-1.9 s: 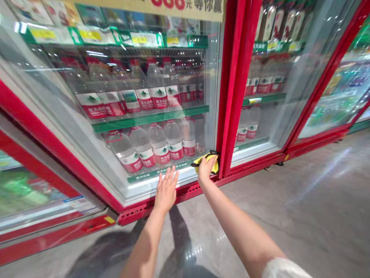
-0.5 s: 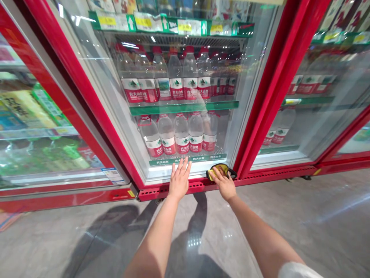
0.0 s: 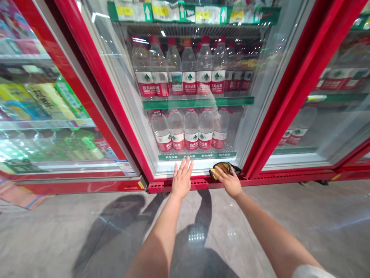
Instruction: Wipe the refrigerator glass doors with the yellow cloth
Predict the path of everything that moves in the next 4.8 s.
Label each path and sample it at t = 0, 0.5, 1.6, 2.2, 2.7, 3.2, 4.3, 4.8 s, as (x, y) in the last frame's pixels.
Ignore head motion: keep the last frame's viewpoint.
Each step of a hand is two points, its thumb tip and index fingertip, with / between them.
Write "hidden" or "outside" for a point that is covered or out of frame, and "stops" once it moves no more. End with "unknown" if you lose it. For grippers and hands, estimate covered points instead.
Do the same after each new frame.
yellow cloth with black trim: (224, 171) (217, 166) (182, 157) (184, 172) (181, 171) (177, 171) (170, 179) (165, 168)
left hand: (186, 178)/(193, 161) (178, 183)/(182, 165) (161, 186)/(162, 166) (161, 188)/(162, 169) (157, 189)/(155, 170) (150, 193)/(144, 175) (145, 193)/(138, 176) (147, 195)/(141, 177)
right hand: (222, 178)/(210, 170) (215, 176)/(203, 168) (182, 170)/(168, 161) (181, 181)/(168, 175) (178, 181)/(165, 177) (174, 180)/(161, 176) (168, 190)/(157, 189) (162, 180)/(148, 178)

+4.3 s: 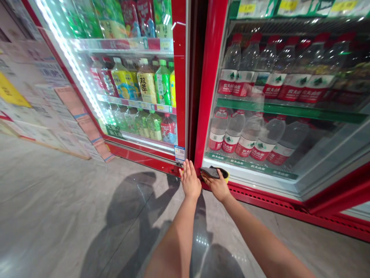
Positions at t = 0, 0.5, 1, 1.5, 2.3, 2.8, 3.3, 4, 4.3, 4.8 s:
yellow cloth with black trim: (216, 174) (218, 162) (219, 152) (224, 141) (228, 144) (244, 148) (280, 153) (332, 162) (337, 165) (349, 158)
left hand: (194, 178)/(191, 161) (194, 180)/(193, 162) (194, 179)/(193, 159) (198, 176)/(198, 156) (206, 168)/(202, 150) (213, 160)/(209, 142) (241, 159)/(251, 140) (271, 164)/(288, 146) (273, 164)/(289, 147) (277, 162)/(294, 143)
right hand: (212, 184)/(201, 178) (213, 173)/(201, 165) (213, 163)/(201, 154) (216, 151)/(204, 141) (221, 155)/(208, 146) (239, 158)/(226, 145) (272, 165)/(266, 146) (311, 171)/(323, 151) (313, 171)/(336, 154) (329, 163)/(365, 143)

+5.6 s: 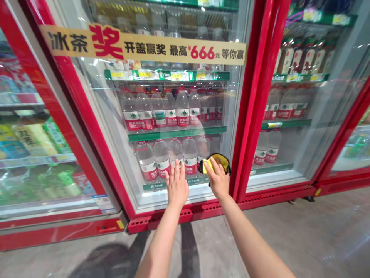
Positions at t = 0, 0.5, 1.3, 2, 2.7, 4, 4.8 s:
yellow cloth with black trim: (215, 164) (209, 164) (185, 151) (165, 174) (149, 144) (132, 146) (165, 150)
left hand: (183, 180)/(183, 162) (171, 182)/(172, 163) (151, 187)/(147, 168) (142, 189)/(133, 172) (130, 194)/(120, 177) (121, 189)/(104, 172) (138, 157)/(122, 136)
right hand: (212, 173)/(204, 163) (206, 175)/(195, 165) (182, 164)/(171, 150) (164, 183)/(146, 177) (147, 158)/(132, 146) (127, 162)/(109, 159) (163, 161)/(147, 154)

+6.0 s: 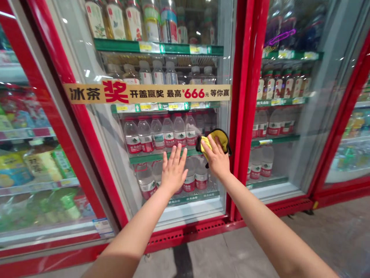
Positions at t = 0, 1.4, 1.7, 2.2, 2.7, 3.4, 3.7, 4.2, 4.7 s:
yellow cloth with black trim: (215, 144) (224, 130) (226, 131) (223, 127) (206, 123) (176, 133) (179, 112) (159, 123) (141, 127)
left hand: (186, 170)/(187, 149) (174, 169)/(188, 155) (162, 170)/(179, 156) (159, 169)/(173, 159) (159, 171)/(171, 158) (136, 170)/(139, 143) (129, 168)/(128, 140) (127, 170)/(120, 139) (107, 172)/(97, 141)
right hand: (210, 157)/(201, 142) (214, 142)/(215, 122) (216, 140)/(219, 122) (214, 133)/(218, 118) (198, 132)/(197, 116) (172, 146)/(161, 134) (169, 127)/(164, 110) (155, 140)/(143, 123) (138, 144)/(124, 130)

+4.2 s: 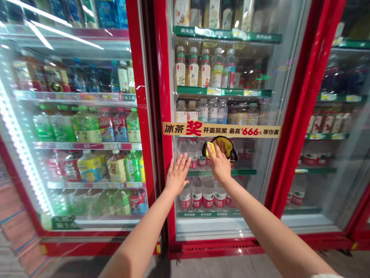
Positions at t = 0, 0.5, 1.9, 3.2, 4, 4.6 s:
yellow cloth with black trim: (220, 148) (206, 150) (181, 146) (202, 137) (249, 134) (247, 137)
left hand: (188, 181)/(190, 158) (175, 181)/(176, 158) (156, 183)/(159, 163) (182, 153)/(181, 132) (206, 152)/(207, 129) (221, 155)/(229, 135)
right hand: (214, 160)/(207, 146) (202, 163)/(193, 150) (176, 160)/(162, 157) (200, 151)/(188, 142) (236, 145)/(232, 128) (242, 149)/(231, 136)

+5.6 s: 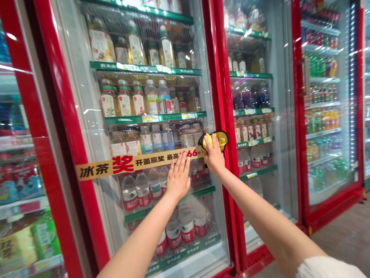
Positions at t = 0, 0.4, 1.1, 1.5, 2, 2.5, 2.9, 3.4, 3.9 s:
yellow cloth with black trim: (214, 142) (213, 150) (195, 143) (199, 147) (194, 148) (182, 156) (154, 166) (137, 161) (122, 158)
left hand: (189, 178)/(190, 157) (189, 176)/(188, 157) (174, 178)/(170, 157) (165, 180)/(161, 159) (152, 184)/(148, 162) (136, 193)/(131, 168) (130, 196)/(125, 171) (120, 201)/(113, 174) (107, 208)/(107, 184)
right hand: (205, 152)/(204, 137) (205, 161)/(204, 146) (185, 154)/(183, 141) (188, 159)/(185, 147) (184, 160)/(180, 148) (176, 170)/(167, 159) (150, 180)/(138, 171) (132, 177)/(117, 168) (117, 174)/(100, 165)

